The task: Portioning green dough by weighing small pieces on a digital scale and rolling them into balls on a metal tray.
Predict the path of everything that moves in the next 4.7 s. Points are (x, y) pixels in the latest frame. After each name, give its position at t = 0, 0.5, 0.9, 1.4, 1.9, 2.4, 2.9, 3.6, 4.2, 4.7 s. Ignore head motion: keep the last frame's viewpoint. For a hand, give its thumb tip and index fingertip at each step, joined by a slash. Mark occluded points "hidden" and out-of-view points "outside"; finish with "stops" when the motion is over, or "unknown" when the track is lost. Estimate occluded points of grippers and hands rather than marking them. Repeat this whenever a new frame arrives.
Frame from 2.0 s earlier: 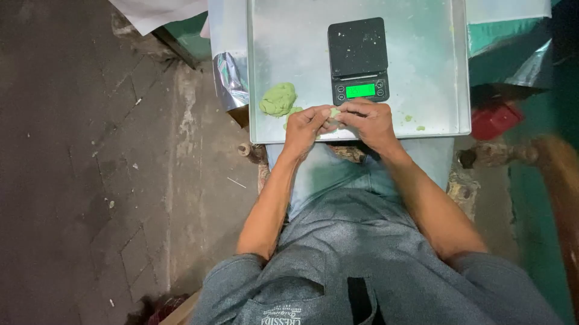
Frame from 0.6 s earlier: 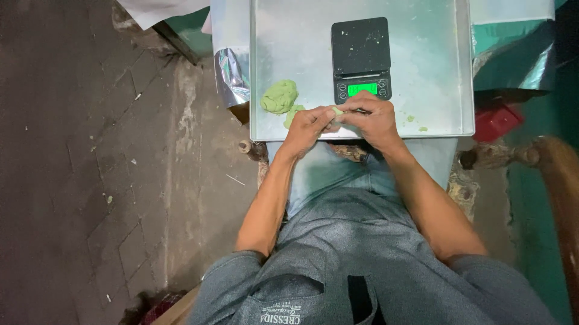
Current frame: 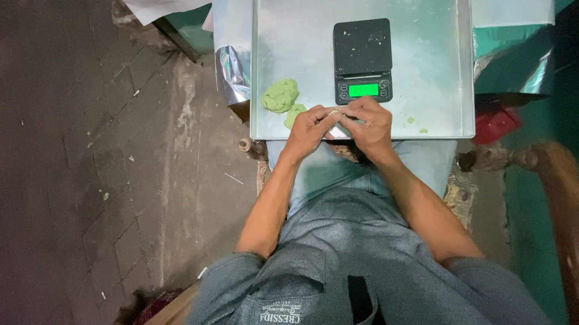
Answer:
left hand: (337, 114)/(340, 111) (333, 110)/(336, 100) (340, 115)/(340, 102) (339, 114)/(342, 126) (336, 113)/(341, 128) (340, 112)/(347, 128) (339, 115)/(339, 111) (335, 109)/(338, 112) (335, 109)/(340, 110) (337, 109)/(343, 109)

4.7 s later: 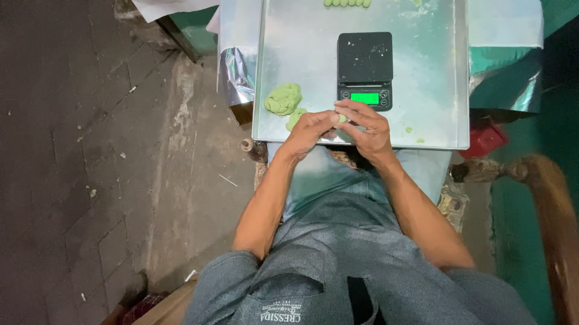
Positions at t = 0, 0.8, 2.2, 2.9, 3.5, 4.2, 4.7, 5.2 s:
small green dough ball: (342, 118) (338, 118) (340, 118) (336, 116) (330, 136) hidden hidden hidden
left hand: (340, 116)/(345, 117) (335, 118)/(336, 110) (338, 121)/(342, 106) (339, 117)/(341, 110) (340, 137)/(345, 128) (345, 150)/(339, 133) (370, 140)/(362, 111) (321, 140)/(329, 124)
right hand: (335, 125)/(337, 110) (336, 126)/(340, 110) (344, 121)/(347, 114) (339, 122)/(342, 114) (338, 143)/(338, 120) (328, 170)/(339, 104) (308, 171)/(324, 109) (327, 148)/(334, 89)

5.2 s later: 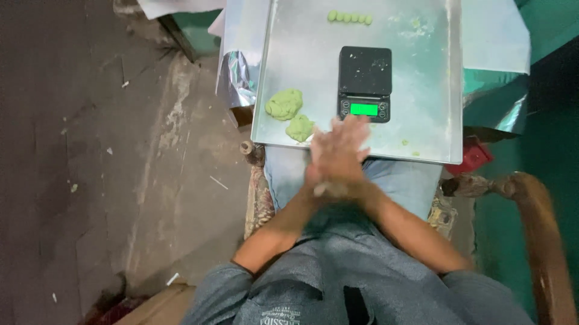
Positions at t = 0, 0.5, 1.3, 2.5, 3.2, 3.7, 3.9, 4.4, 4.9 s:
smaller green dough lump: (299, 128) (299, 128) (299, 128) (299, 128) (317, 117) (325, 121) (322, 120) (310, 117) (311, 119)
small green dough piece: hidden hidden hidden hidden hidden hidden hidden (344, 113) (359, 113)
left hand: (324, 144)/(333, 128) (331, 149)/(321, 112) (342, 151)/(341, 145) (342, 152)/(342, 142) (323, 130)/(311, 105) (329, 131)/(331, 102) (323, 131)/(325, 103) (315, 130)/(312, 105) (313, 121)/(315, 115)
right hand: (334, 152)/(345, 93) (322, 158)/(323, 139) (392, 13)/(396, 0) unknown

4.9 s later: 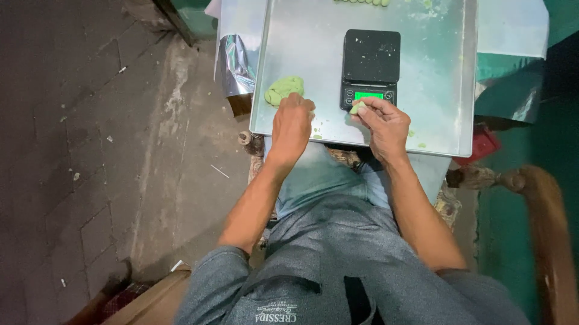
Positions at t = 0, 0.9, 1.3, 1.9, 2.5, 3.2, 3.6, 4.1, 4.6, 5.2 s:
small green dough piece: (357, 108) (347, 116) (351, 111) (344, 116) (346, 116) (346, 115) (347, 113) (349, 112) (346, 113) (343, 114)
left hand: (309, 116)/(312, 110) (309, 110)/(309, 98) (352, 119)/(352, 103) (340, 113)/(340, 106) (340, 120)/(340, 111) (344, 120)/(345, 109) (341, 117)/(340, 108) (344, 118)/(343, 102) (341, 115)/(339, 107) (341, 112)/(341, 103)
right hand: (361, 109)/(365, 100) (351, 116)/(351, 107) (354, 116)/(357, 106) (347, 121)/(353, 107) (352, 117)/(354, 109) (350, 117)/(352, 110) (351, 117)/(352, 107) (350, 117)/(348, 110) (342, 122)/(348, 111) (341, 120)/(347, 110)

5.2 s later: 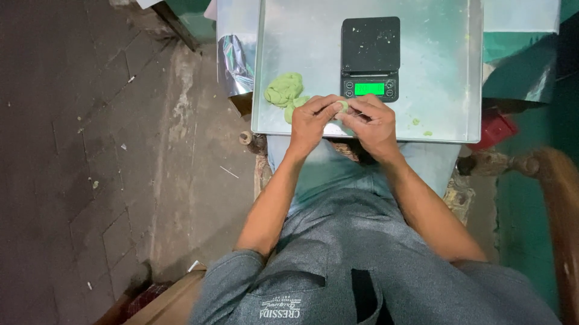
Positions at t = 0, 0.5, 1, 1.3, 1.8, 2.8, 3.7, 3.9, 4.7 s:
left hand: (339, 104)/(339, 95) (338, 105)/(337, 96) (338, 105)/(342, 119) (342, 108)/(346, 107) (344, 120)/(347, 96) (336, 106)/(343, 121) (344, 107)/(346, 122) (341, 109)/(342, 126) (337, 108)/(345, 113)
right hand: (340, 112)/(345, 101) (345, 113)/(349, 97) (340, 116)/(346, 104) (345, 111)/(350, 105) (350, 113)/(353, 116) (340, 117)/(345, 104) stops

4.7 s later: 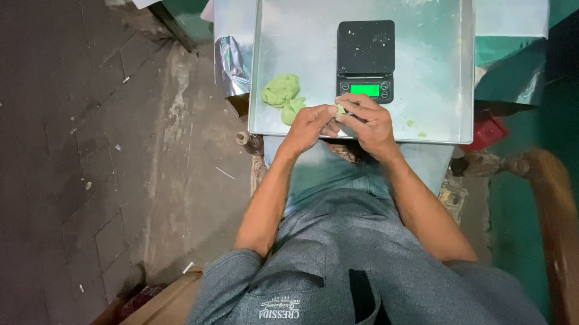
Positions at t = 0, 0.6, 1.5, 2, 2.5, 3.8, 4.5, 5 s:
left hand: (333, 109)/(341, 115) (334, 111)/(339, 99) (336, 109)/(334, 99) (336, 103)/(338, 104) (338, 110)/(345, 98) (335, 110)/(340, 115) (344, 115)/(345, 114) (343, 115)/(343, 113)

